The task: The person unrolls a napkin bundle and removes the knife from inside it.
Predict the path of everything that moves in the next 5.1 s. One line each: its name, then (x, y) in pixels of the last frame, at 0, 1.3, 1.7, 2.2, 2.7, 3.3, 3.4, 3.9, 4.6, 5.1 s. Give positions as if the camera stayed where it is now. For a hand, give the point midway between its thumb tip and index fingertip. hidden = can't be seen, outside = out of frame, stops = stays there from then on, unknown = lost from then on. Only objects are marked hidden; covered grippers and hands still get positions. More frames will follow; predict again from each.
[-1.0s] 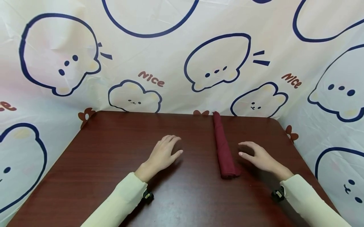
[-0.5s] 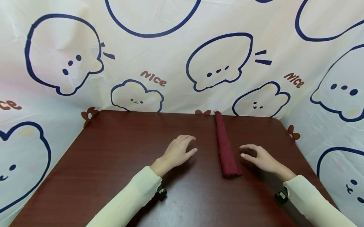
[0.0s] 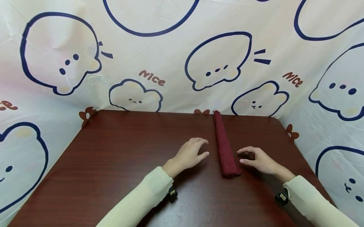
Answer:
dark red cloth napkin: (225, 148) (223, 144) (223, 144) (223, 144) (222, 144) (220, 143) (220, 144) (219, 144) (217, 145) (214, 148)
left hand: (205, 148) (228, 159) (228, 161) (227, 162) (224, 164) (222, 163) (222, 163) (220, 163) (216, 164) (209, 163)
right hand: (235, 157) (231, 168) stops

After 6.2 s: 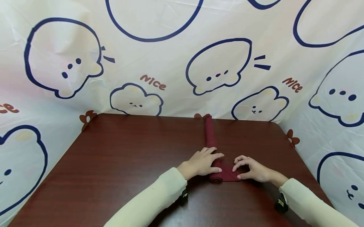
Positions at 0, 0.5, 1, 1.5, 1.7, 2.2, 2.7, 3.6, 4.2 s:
dark red cloth napkin: (214, 153) (213, 152) (211, 152) (208, 152) (207, 152) (207, 152) (208, 153) (204, 154) (203, 156)
left hand: (219, 163) (214, 164) (211, 164) (206, 164) (205, 164) (205, 162) (216, 161) (204, 162) (198, 163)

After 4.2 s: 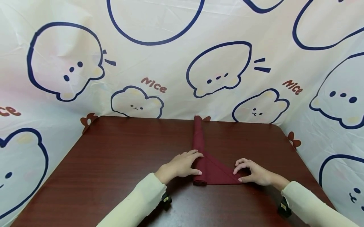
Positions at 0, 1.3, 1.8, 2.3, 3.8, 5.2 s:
left hand: (199, 165) (207, 164) (204, 165) (200, 164) unknown

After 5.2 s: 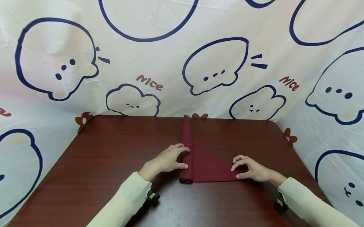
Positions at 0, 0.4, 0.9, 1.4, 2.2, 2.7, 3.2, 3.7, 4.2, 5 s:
left hand: (185, 159) (194, 158) (192, 162) (188, 162) (177, 162) (175, 162) (175, 161) (174, 161) (175, 160) (182, 156)

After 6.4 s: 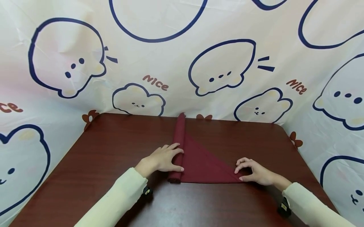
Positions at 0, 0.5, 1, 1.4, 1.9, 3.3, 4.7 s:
left hand: (180, 161) (175, 160) (170, 160) (169, 160) (170, 160) (181, 159) (187, 159)
right hand: (233, 176) (233, 176) (233, 176) (233, 176) (233, 176) (234, 175) (243, 175)

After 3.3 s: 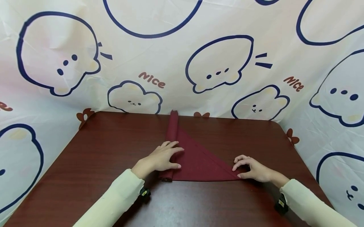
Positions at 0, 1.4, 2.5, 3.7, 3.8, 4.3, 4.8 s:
dark red cloth napkin: (186, 156) (195, 157) (195, 157) (190, 156) stops
left hand: (179, 158) (184, 158) (184, 160) (172, 159) (171, 159) (164, 159) (165, 159)
right hand: (231, 173) (241, 173) stops

